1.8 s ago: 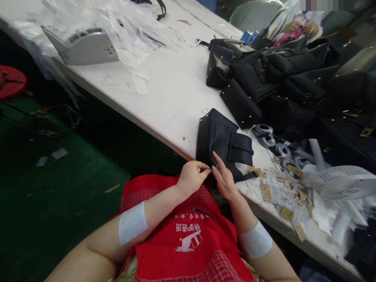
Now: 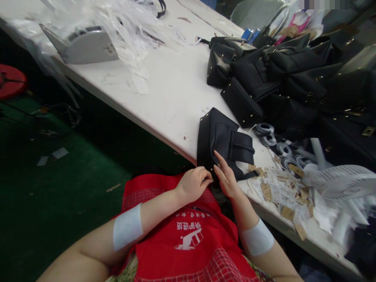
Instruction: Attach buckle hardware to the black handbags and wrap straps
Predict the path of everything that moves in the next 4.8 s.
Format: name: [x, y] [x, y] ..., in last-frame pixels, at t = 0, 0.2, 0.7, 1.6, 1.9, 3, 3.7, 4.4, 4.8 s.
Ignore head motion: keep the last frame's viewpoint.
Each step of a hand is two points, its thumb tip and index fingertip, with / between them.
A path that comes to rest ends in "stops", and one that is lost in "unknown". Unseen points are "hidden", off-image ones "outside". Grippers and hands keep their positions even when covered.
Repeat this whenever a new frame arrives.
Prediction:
black handbag with gold clasp: [222, 144] [221, 144] [222, 145] [224, 155] [225, 153] [223, 151] [208, 165] [205, 188] [199, 192]
left hand: [210, 179]/[210, 182] [195, 176]/[197, 178] [201, 173]/[202, 171] [188, 135]/[190, 133] [194, 132]/[197, 131] [155, 147]/[158, 149] [165, 142]/[160, 155] [187, 158]/[189, 159] [191, 159]/[190, 160]
right hand: [216, 167]/[214, 152] [216, 166]/[215, 152] [215, 167]/[215, 153] [227, 180]/[225, 163] [226, 180]/[225, 163] [226, 181]/[226, 162] [214, 207]/[204, 193] [224, 173]/[231, 162] [216, 182]/[212, 168]

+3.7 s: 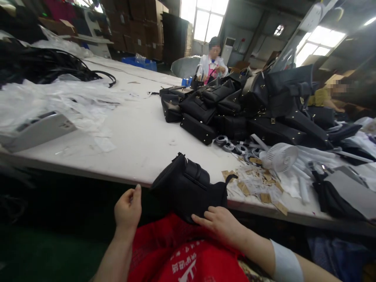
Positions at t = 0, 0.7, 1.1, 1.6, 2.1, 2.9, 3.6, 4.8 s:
black handbag with gold clasp: [188, 190] [192, 214] [186, 219] [181, 220] [185, 225] [190, 230] [191, 219] [185, 210]
left hand: [142, 188]/[140, 203] [168, 193]/[171, 193] [169, 193]/[170, 194] [173, 214]/[170, 213] [204, 267]/[190, 261] [204, 216]/[203, 216] [201, 226]/[200, 230] [193, 211]/[195, 215]
right hand: [206, 228]/[193, 218] [202, 191]/[205, 179] [196, 203]/[189, 191] [203, 216]/[200, 208] [216, 259]/[202, 248] [205, 233]/[207, 246] [203, 228]/[200, 236] [198, 248]/[194, 239]

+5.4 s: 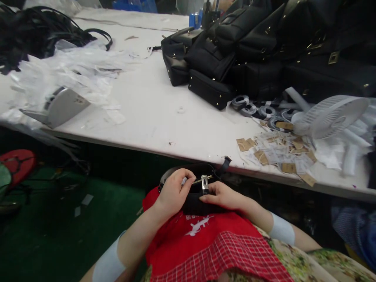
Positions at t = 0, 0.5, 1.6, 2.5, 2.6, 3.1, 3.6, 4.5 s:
black handbag with gold clasp: [192, 192] [191, 195] [195, 188] [192, 182] [192, 182] [194, 182] [192, 180] [196, 183]
left hand: [193, 178]/[194, 182] [202, 182]/[203, 181] [201, 187]/[200, 190] [199, 194]/[200, 194] [200, 195]/[199, 195] [195, 182]/[195, 183] [196, 193]/[199, 189] [197, 185]/[196, 186]

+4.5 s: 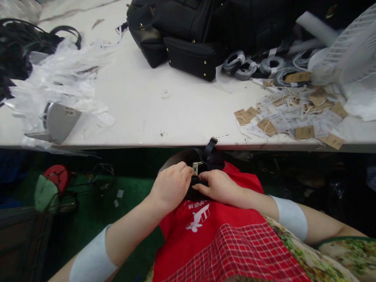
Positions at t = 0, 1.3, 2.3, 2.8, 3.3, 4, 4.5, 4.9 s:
black handbag with gold clasp: [190, 171] [190, 173] [189, 181] [191, 183] [191, 184] [183, 177] [182, 176] [187, 177]
left hand: [190, 174]/[191, 174] [193, 173]/[192, 175] [204, 177]/[197, 184] [203, 175]/[194, 184] [200, 173]/[200, 181] [201, 169]/[202, 170] [196, 170]/[198, 171] [185, 164]/[186, 168]
right hand: [195, 187]/[199, 187] [198, 186]/[200, 188] [208, 184]/[208, 181] [206, 183]/[209, 181] [206, 171]/[205, 172] [203, 168]/[201, 168] [202, 176]/[200, 164] [205, 182]/[202, 167]

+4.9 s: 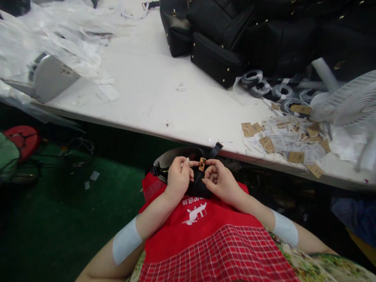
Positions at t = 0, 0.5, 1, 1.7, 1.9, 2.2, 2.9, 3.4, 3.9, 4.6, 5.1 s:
left hand: [188, 159]/[188, 163] [189, 167]/[194, 162] [205, 175]/[205, 178] [205, 176]/[205, 178] [201, 176]/[206, 177] [203, 175]/[207, 176] [205, 176]/[206, 178] [204, 177]/[201, 181] [205, 178]/[203, 180] [173, 155]/[175, 151] [172, 148]/[171, 154]
right hand: [204, 181]/[205, 166] [204, 182]/[203, 166] [206, 161]/[211, 176] [206, 163]/[212, 178] [206, 162]/[210, 177] [207, 162]/[211, 177] [207, 161]/[208, 177] [207, 163]/[210, 179] [207, 163]/[210, 180] [209, 162]/[211, 178] [221, 170]/[226, 183]

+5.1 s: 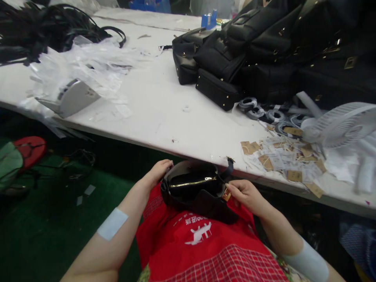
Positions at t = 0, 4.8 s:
left hand: [176, 163]/[175, 169] [75, 217]/[89, 213]
right hand: [224, 186]/[229, 199] [180, 142]/[179, 132]

